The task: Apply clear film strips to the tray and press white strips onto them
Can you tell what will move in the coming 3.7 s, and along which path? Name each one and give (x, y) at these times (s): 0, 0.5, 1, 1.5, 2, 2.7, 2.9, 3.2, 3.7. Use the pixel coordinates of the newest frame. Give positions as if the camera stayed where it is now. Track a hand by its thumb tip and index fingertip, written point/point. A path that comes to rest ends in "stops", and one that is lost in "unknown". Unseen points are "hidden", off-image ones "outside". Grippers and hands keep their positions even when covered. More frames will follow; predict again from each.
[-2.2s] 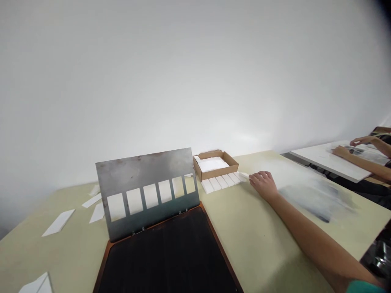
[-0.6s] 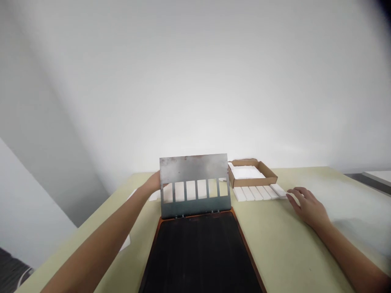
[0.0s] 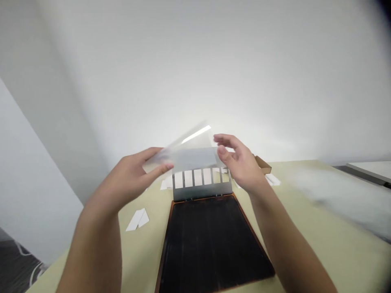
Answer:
clear film backing sheet: (186, 152) (176, 183) (163, 234) (144, 233) (165, 217) (161, 220) (166, 208) (168, 216) (209, 235)
left hand: (171, 164)/(166, 155) (177, 176)/(179, 170) (187, 169)/(193, 158) (188, 183)/(190, 188) (190, 189)/(193, 194) (190, 191)/(202, 184) (186, 191)/(204, 188) (181, 186)/(195, 188) (175, 205)/(196, 216)
right hand: (216, 148)/(215, 138) (202, 179)/(203, 182) (204, 190)/(188, 198) (195, 184)/(195, 187) (193, 189)/(197, 192) (195, 191)/(199, 194) (196, 186)/(201, 191) (200, 183)/(200, 191) (214, 197)/(222, 205)

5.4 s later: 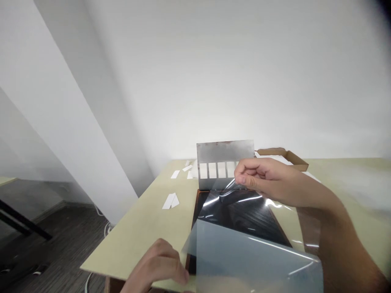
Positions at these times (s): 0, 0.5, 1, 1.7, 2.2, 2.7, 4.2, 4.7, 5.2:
clear film backing sheet: (257, 236) (254, 222) (253, 180) (326, 240) (309, 224) stops
clear film strip: hidden hidden (172, 264) (197, 231) (203, 226) (203, 232) (204, 225) stops
clear film strip: hidden hidden (192, 261) (212, 233) (215, 227) (216, 229) (218, 222) stops
clear film strip: hidden hidden (211, 257) (229, 236) (228, 229) (226, 227) (232, 224) (229, 221) (228, 219)
right hand: (237, 179)/(241, 189) (249, 160)/(253, 167) (273, 148)/(277, 157) (322, 198)/(332, 211) (237, 225)/(234, 204) (220, 252)/(220, 217) (229, 227)/(223, 207) (228, 223)/(225, 215) (228, 225)/(228, 213)

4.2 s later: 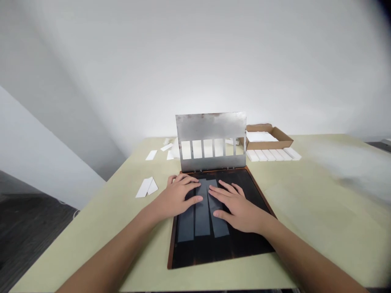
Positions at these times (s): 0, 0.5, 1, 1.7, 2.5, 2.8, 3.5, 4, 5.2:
clear film backing sheet: (299, 203) (299, 203) (299, 203) (299, 203) (299, 203) (299, 203) (299, 203) (299, 203) (311, 211)
clear film strip: (218, 208) (211, 206) (210, 204) (210, 203) (212, 202) (212, 202) (212, 203) (212, 203) (229, 217)
left hand: (202, 198)/(203, 187) (200, 193)/(201, 186) (193, 182)/(193, 182) (190, 184)/(187, 185) (196, 193)/(199, 186) (195, 192)/(198, 184) (196, 191)/(198, 186) (193, 187)/(192, 183) (196, 188)/(201, 180)
right hand: (215, 213)/(209, 191) (214, 209)/(210, 199) (214, 210)/(213, 196) (213, 211)/(213, 193) (213, 211)/(212, 193) (213, 211)/(211, 193) (212, 211)/(212, 193) (212, 211)/(212, 193) (286, 201)/(279, 186)

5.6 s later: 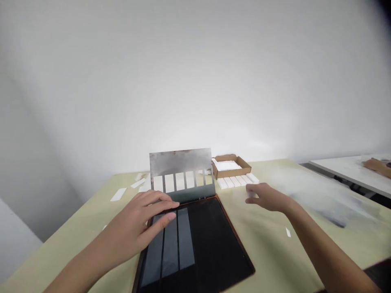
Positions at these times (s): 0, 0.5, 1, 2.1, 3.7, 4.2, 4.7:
clear film backing sheet: (263, 216) (163, 234) (167, 241) (192, 223) (236, 232) (294, 207) (320, 196)
clear film strip: hidden hidden hidden hidden hidden (193, 216) (195, 232)
clear film strip: hidden hidden hidden hidden hidden (209, 213) (209, 225)
left hand: (170, 216)/(179, 207) (170, 189)/(176, 195) (178, 194)/(183, 197) (183, 193)/(194, 193) unknown
right hand: (246, 197)/(252, 200) (186, 197)/(192, 208) (186, 191)/(188, 205) (191, 190)/(194, 202) (232, 160)/(232, 170) unknown

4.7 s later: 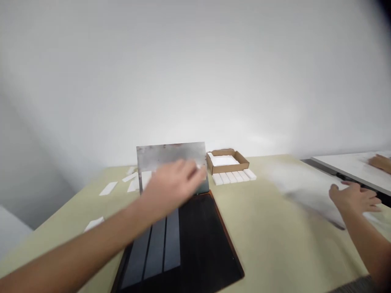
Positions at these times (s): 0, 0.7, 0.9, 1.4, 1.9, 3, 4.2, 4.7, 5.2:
clear film strip: (176, 241) (182, 247) (182, 236) (189, 244) (189, 245) (189, 239) (188, 238) stops
clear film strip: (193, 231) (196, 234) (193, 225) (201, 236) (203, 229) (199, 227) stops
left hand: (187, 176)/(200, 172) (214, 292)/(218, 264) (213, 289)/(220, 250) (187, 232)/(190, 216) (187, 234)/(188, 213) (189, 243)/(190, 208) (188, 227)/(187, 207) (187, 224)/(187, 206) (187, 223)/(187, 206)
right hand: (328, 164)/(336, 160) (206, 222)/(199, 216) (209, 218)/(200, 213) (199, 227)/(196, 215) (198, 241)/(194, 211) (203, 253)/(198, 208) (203, 232)/(198, 215) stops

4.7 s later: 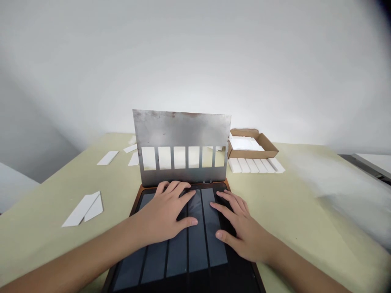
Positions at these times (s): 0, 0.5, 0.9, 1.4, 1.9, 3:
hinged metal stencil lid: (183, 149) (183, 149) (183, 149) (183, 149) (183, 149) (191, 155)
clear film strip: (213, 227) (213, 227) (213, 227) (213, 228) (213, 229) (203, 250)
left hand: (197, 219)/(197, 195) (197, 218)/(198, 194) (197, 218)/(197, 193) (193, 214)/(195, 189) (192, 215)/(193, 195) outside

